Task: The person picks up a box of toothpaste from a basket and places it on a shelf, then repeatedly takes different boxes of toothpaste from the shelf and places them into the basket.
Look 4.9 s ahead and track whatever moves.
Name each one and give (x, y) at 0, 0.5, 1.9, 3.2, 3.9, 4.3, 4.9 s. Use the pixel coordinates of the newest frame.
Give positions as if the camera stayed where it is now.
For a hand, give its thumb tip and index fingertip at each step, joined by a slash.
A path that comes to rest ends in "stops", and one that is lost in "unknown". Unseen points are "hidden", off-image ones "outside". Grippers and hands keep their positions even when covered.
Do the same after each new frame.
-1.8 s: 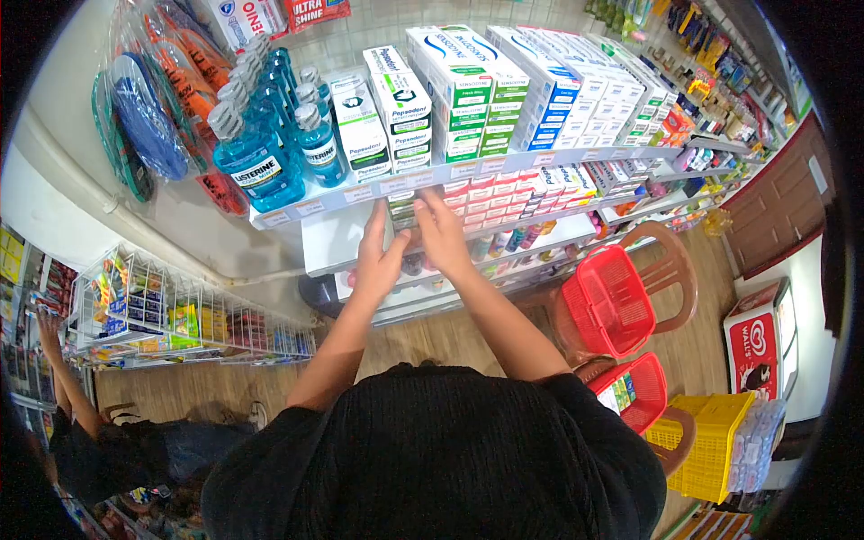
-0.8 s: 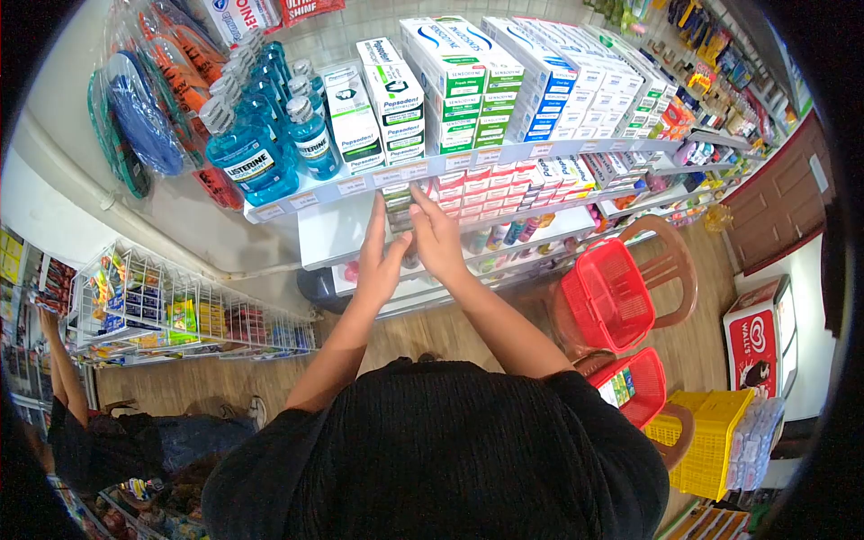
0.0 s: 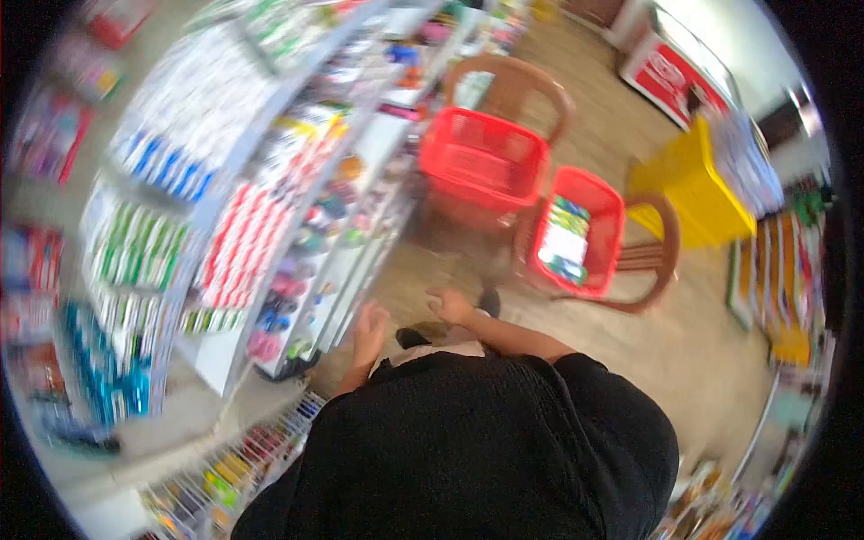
white and green Pepsodent toothpaste box: (563, 244) (563, 244) (574, 179) (200, 361) (203, 343) (202, 361) (202, 361)
left hand: (384, 313)/(372, 298) (545, 268)/(533, 267) (540, 194)/(556, 199) (204, 355)/(207, 348) (219, 331)/(226, 336) (224, 345)/(204, 345) (490, 312)/(490, 307)
right hand: (431, 301)/(427, 285) (590, 272)/(585, 272) (572, 185)/(581, 162) (263, 363)/(241, 357) (277, 336)/(263, 327) (350, 310)/(339, 301) (553, 288)/(554, 285)

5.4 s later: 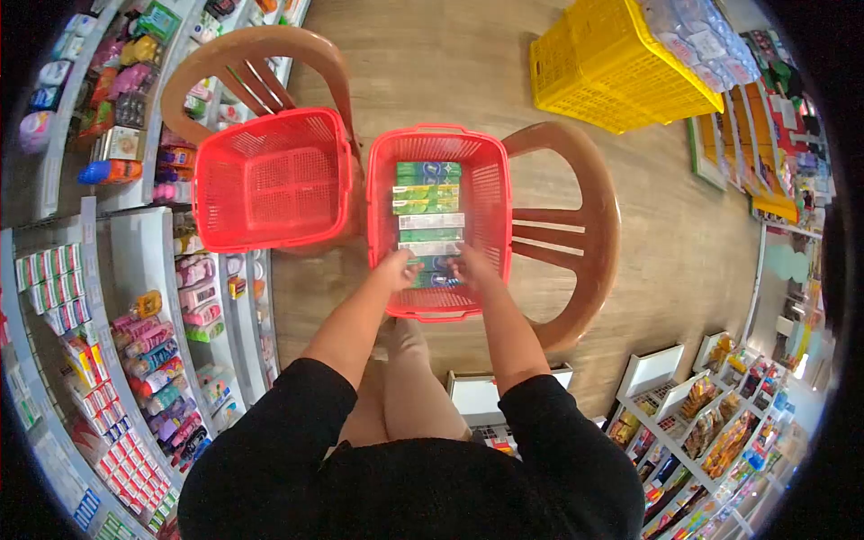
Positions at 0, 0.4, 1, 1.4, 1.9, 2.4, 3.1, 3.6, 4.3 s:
white and green Pepsodent toothpaste box: (431, 248) (436, 249) (260, 370) (195, 476) (211, 535) (170, 500) (169, 498) hidden hidden
left hand: (415, 251)/(414, 250) (428, 266)/(426, 263) (228, 328)/(253, 320) (177, 471)/(170, 443) outside/(210, 527) (167, 507)/(164, 496) (165, 503)/(162, 493) (210, 467)/(203, 465) (415, 253)/(395, 235)
right hand: (455, 241)/(456, 241) (451, 234)/(467, 232) (292, 399)/(259, 406) (236, 482)/(227, 493) (230, 516)/(224, 535) (203, 494)/(191, 505) (203, 483)/(190, 488) (265, 429)/(250, 421) (458, 246)/(474, 231)

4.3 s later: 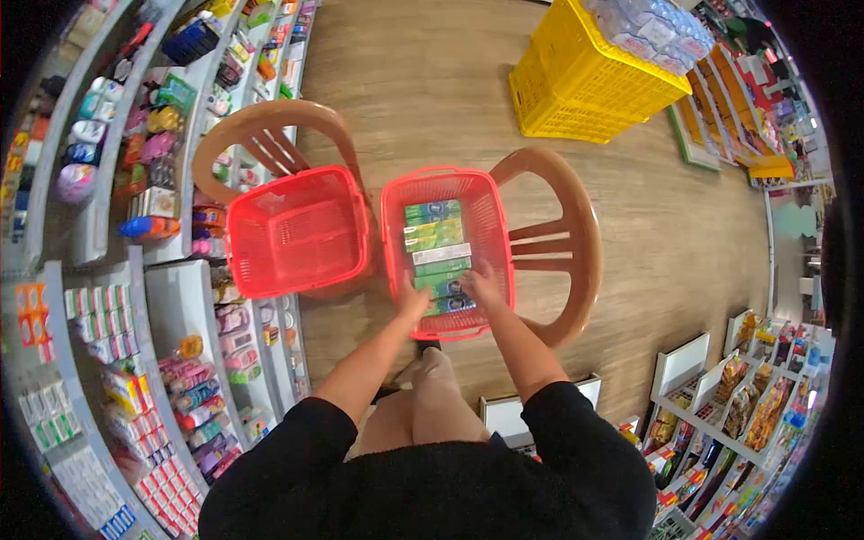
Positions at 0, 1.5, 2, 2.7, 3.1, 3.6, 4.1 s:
white and green Pepsodent toothpaste box: (441, 254) (277, 399) (268, 523) outside outside (205, 539) hidden
left hand: (429, 282)/(410, 269) (261, 379)/(280, 352) (277, 524)/(276, 510) outside outside/(196, 532) (198, 538)/(196, 529) (248, 511)/(237, 514)
right hand: (466, 270)/(479, 256) (319, 443)/(308, 441) (294, 526)/(281, 522) (278, 523)/(267, 524) (267, 519)/(258, 519) (269, 512)/(259, 514) (309, 456)/(297, 450)

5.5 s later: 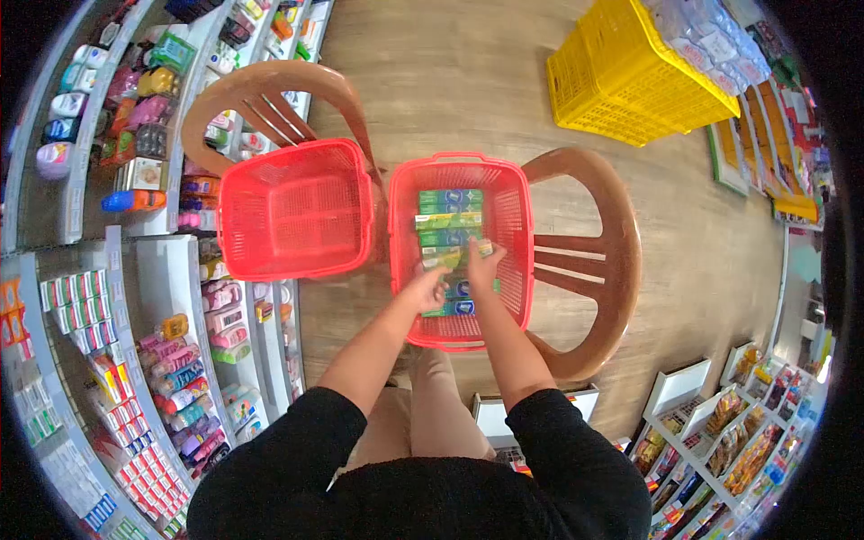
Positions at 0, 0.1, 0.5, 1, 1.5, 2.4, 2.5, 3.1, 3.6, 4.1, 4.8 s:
white and green Pepsodent toothpaste box: (455, 256) (458, 257) (312, 355) (216, 517) outside outside outside outside hidden hidden hidden
left hand: (450, 263)/(443, 264) (447, 266)/(449, 276) (302, 286)/(335, 276) (210, 495)/(207, 469) outside (180, 534)/(176, 527) (179, 531)/(174, 525) (176, 528)/(174, 519) (192, 528)/(189, 518) (335, 403)/(342, 395) (438, 218)/(423, 215)
right hand: (473, 236)/(490, 239) (467, 237)/(486, 235) (347, 395)/(338, 394) (271, 508)/(262, 510) (210, 531)/(210, 539) (195, 528)/(187, 536) (195, 527)/(187, 535) (201, 520)/(192, 526) (245, 477)/(228, 474) (410, 361)/(413, 344) (473, 215)/(476, 212)

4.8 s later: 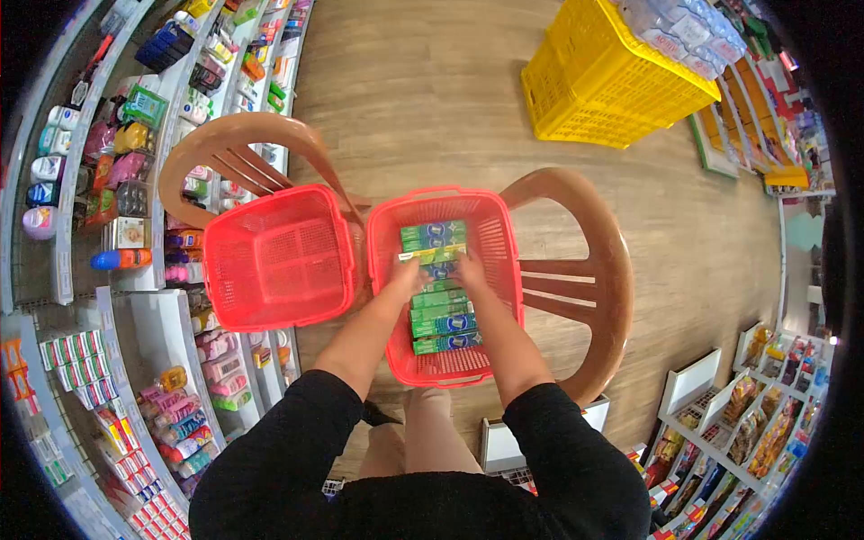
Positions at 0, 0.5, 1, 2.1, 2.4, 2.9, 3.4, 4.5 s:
white and green Pepsodent toothpaste box: (432, 254) (403, 283) (276, 456) outside outside outside stops
left hand: (421, 254)/(406, 251) (402, 276)/(440, 281) (255, 395)/(280, 371) outside outside outside outside outside
right hand: (457, 247)/(460, 243) (410, 282)/(409, 256) (351, 461)/(330, 463) outside outside outside outside outside

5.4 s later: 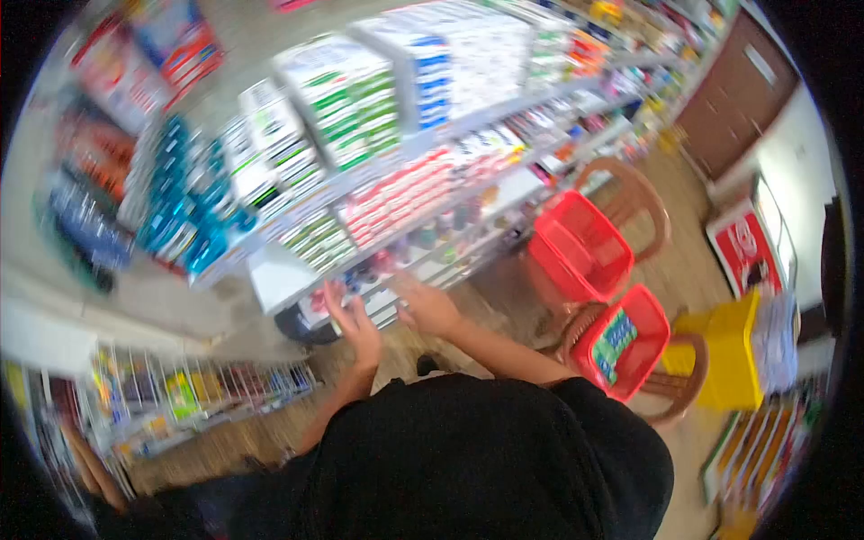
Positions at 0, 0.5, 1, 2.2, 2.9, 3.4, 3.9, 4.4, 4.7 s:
green Closeup toothpaste box: hidden (603, 361) (603, 361) (626, 293) (428, 335) (274, 345) (292, 264) (301, 261) (299, 261)
left hand: (355, 295)/(332, 278) (450, 370)/(442, 369) (615, 348)/(607, 350) (609, 259)/(616, 274) (399, 358)/(398, 334) (282, 374)/(284, 358) (283, 261)/(284, 263) (296, 263)/(293, 267) (296, 267)/(295, 264)
right hand: (404, 305)/(392, 282) (550, 391)/(556, 384) (624, 373)/(621, 370) (634, 320)/(639, 303) (476, 301)/(452, 303) (325, 306)/(301, 292) (366, 289)/(354, 268) (385, 293)/(376, 271) (407, 298)/(399, 278)

